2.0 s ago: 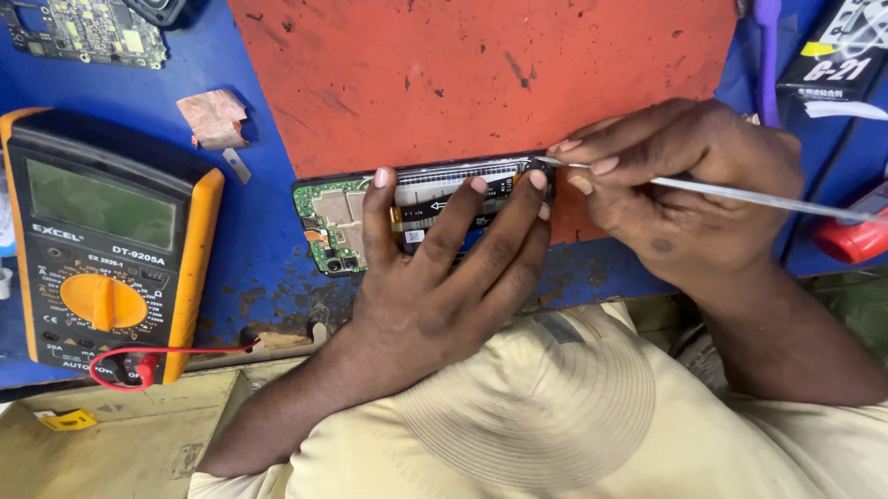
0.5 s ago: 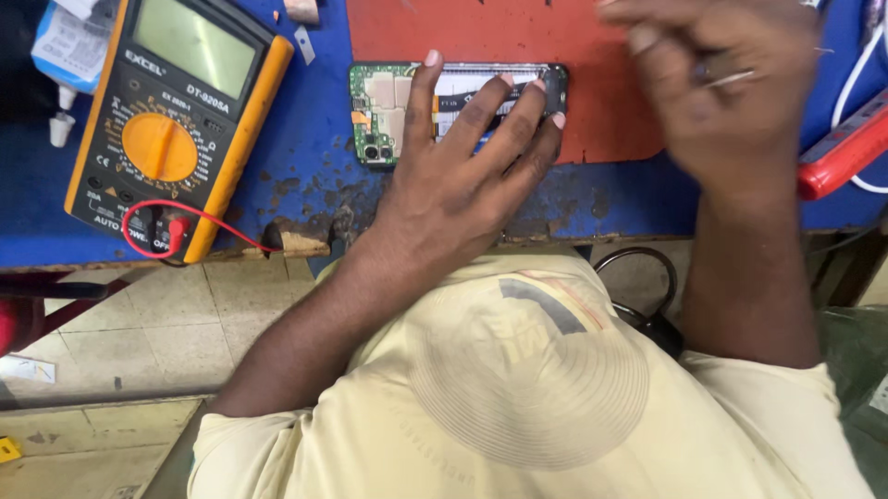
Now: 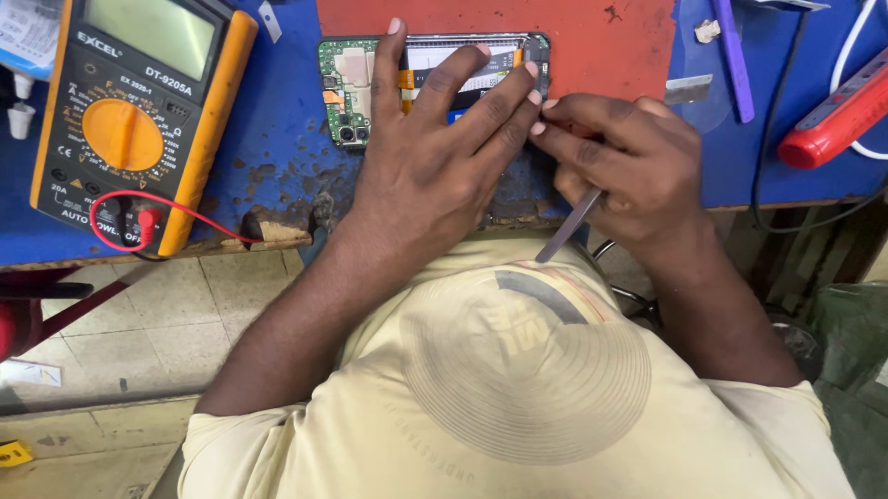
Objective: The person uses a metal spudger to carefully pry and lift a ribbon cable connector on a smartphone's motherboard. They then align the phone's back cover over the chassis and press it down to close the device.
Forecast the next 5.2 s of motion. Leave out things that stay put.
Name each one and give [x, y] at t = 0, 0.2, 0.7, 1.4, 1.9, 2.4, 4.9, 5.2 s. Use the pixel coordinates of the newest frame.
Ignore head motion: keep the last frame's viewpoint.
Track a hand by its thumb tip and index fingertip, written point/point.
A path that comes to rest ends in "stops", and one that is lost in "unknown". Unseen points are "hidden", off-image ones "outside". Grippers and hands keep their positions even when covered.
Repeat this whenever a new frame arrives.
opened smartphone chassis: [433, 90] [434, 84] [446, 83] [430, 120] [468, 110] [471, 94] [466, 120] [476, 118]
metal tweezers (pry tool): [576, 219] [574, 207] [613, 152] [686, 49] stops
dark phone back cover frame: hidden hidden hidden hidden hidden hidden outside [501, 83]
left hand: [495, 149]/[518, 106] [493, 146]/[518, 102] [490, 151]/[530, 100] [371, 180]/[308, 48] [396, 178]/[348, 45] [419, 133]/[375, 36] [376, 135]/[351, 64] [351, 154]/[334, 91]
right hand: [560, 151]/[536, 125] [557, 163]/[538, 128] [633, 91]/[643, 69] [512, 187]/[511, 77] [540, 153]/[574, 35] [543, 140]/[555, 31] [599, 79]/outside [526, 157]/[503, 118]

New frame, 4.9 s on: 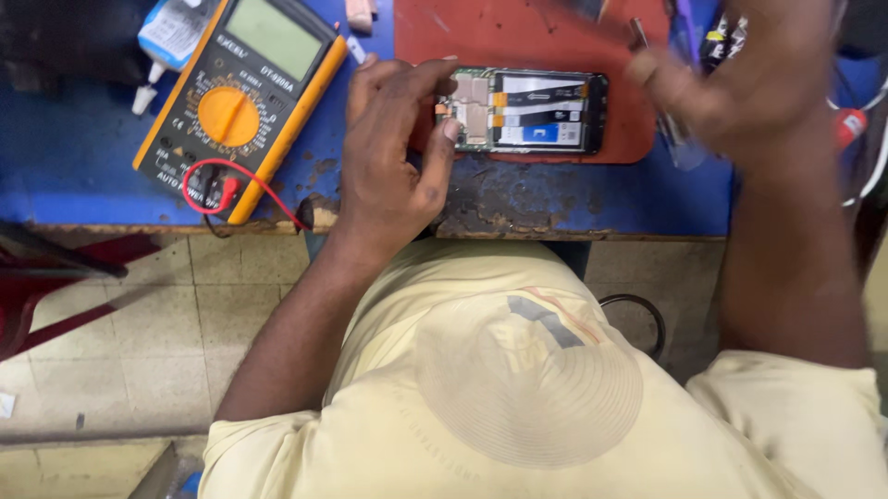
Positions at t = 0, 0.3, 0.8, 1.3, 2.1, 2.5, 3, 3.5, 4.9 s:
opened smartphone chassis: [522, 111] [530, 109] [535, 109] [543, 109] [537, 110] [536, 107] [529, 106] [528, 107] [520, 109]
dark phone back cover frame: [610, 14] [540, 99] [538, 99] [543, 107] [538, 109] [537, 106] [532, 105] [531, 106] [522, 107]
left hand: [448, 122]/[449, 60] [430, 132]/[430, 80] [451, 144]/[437, 73] [490, 165]/[497, 71] [484, 167]/[487, 70] [485, 168]/[486, 72] [492, 171]/[499, 134] [491, 162]/[496, 133] [495, 173]/[493, 111]
right hand: [613, 97]/[631, 36] [552, 162]/[543, 120] [550, 161]/[535, 131] [556, 158]/[543, 138] [558, 161]/[539, 140] [563, 152]/[534, 131] [563, 146]/[532, 121] [562, 146]/[534, 123] [556, 153]/[529, 121]

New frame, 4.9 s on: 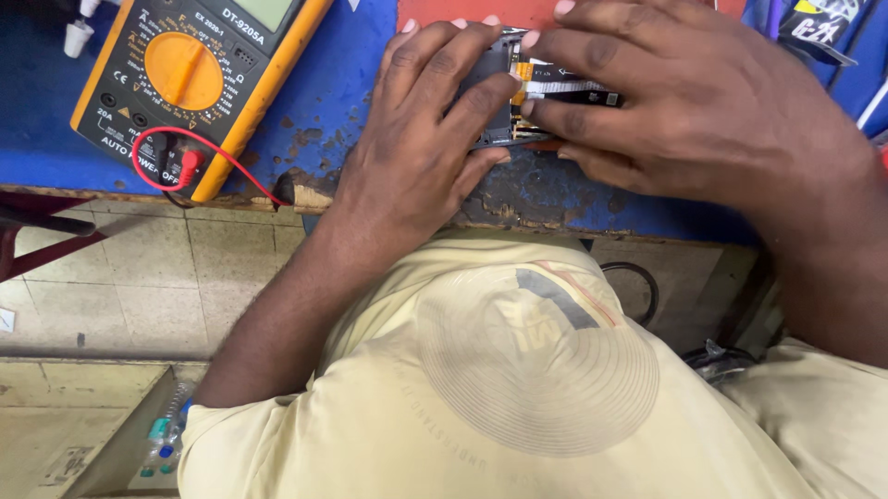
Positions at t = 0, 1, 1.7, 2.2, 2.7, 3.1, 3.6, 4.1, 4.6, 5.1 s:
opened smartphone chassis: [541, 86] [551, 85] [561, 84] [563, 80] [564, 78] [566, 81] [565, 82] [556, 84] [552, 93] [551, 93]
metal tweezers (pry tool): hidden [738, 56] [678, 125] [667, 117] [664, 120] [672, 119] [664, 120] [807, 83] [675, 133] [668, 134]
dark phone back cover frame: [544, 85] [558, 84] [570, 83] [572, 80] [571, 78] [573, 81] [571, 82] [565, 82] [553, 91] [551, 91]
left hand: [503, 161]/[506, 87] [492, 155]/[512, 68] [508, 152]/[514, 70] [509, 151]/[514, 71] [510, 152]/[516, 69] [509, 151]/[516, 67] [510, 154]/[514, 68] [506, 153]/[504, 59] [495, 154]/[512, 66] [495, 155]/[502, 45]
right hand: [581, 147]/[551, 106] [723, 98]/[756, 73] [590, 127]/[635, 109] [575, 128]/[617, 108] [571, 130]/[610, 114] [579, 126]/[617, 111] [572, 123]/[612, 110] [741, 71]/[773, 50] [596, 157]/[642, 34] [597, 169]/[634, 50]

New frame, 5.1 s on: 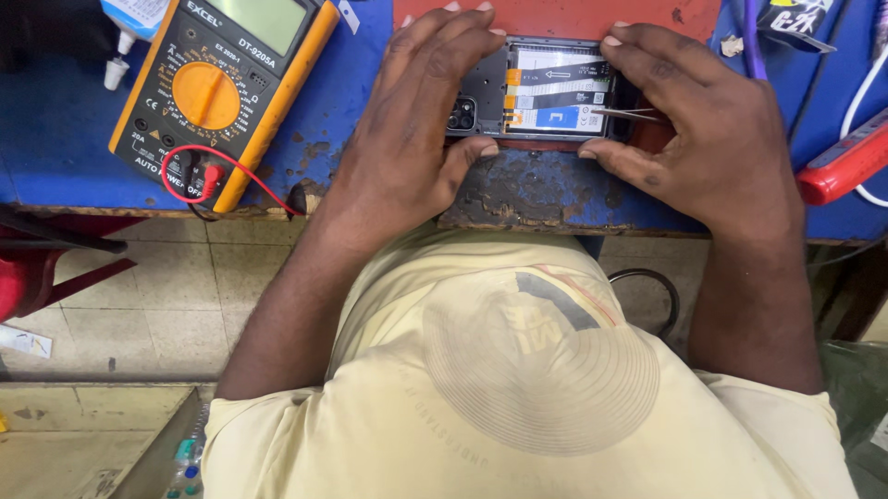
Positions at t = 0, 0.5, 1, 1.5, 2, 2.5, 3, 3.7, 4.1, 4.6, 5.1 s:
opened smartphone chassis: [538, 87] [533, 90] [534, 94] [559, 80] [553, 66] [533, 54] [552, 38] [555, 55] [572, 71] [543, 67] [508, 76]
metal tweezers (pry tool): [645, 115] [632, 114] [634, 130] [656, 111] [634, 153] [590, 122] [768, 123] [822, 76] [743, 121] [804, 50] [574, 163]
dark phone back cover frame: [538, 86] [533, 88] [534, 92] [559, 76] [553, 61] [533, 49] [553, 31] [555, 49] [572, 63] [542, 59] [509, 71]
left hand: [491, 149]/[490, 43] [465, 144]/[473, 48] [466, 159]/[481, 63] [469, 99]/[502, 56] [480, 73]/[508, 42] [491, 64]/[490, 6] [524, 49]/[543, 9] [493, 81]/[503, 56] [481, 90]/[490, 36] [426, 60]/[443, 29] [453, 82]/[464, 54]
right hand: [587, 159]/[611, 44] [586, 158]/[606, 45] [591, 161]/[600, 55] [625, 118]/[630, 67] [594, 97]/[609, 84] [581, 79]/[594, 51] [609, 88]/[674, 16] [644, 61]/outside [603, 92]/[642, 57] [597, 85]/[631, 52] [535, 84]/[549, 69]

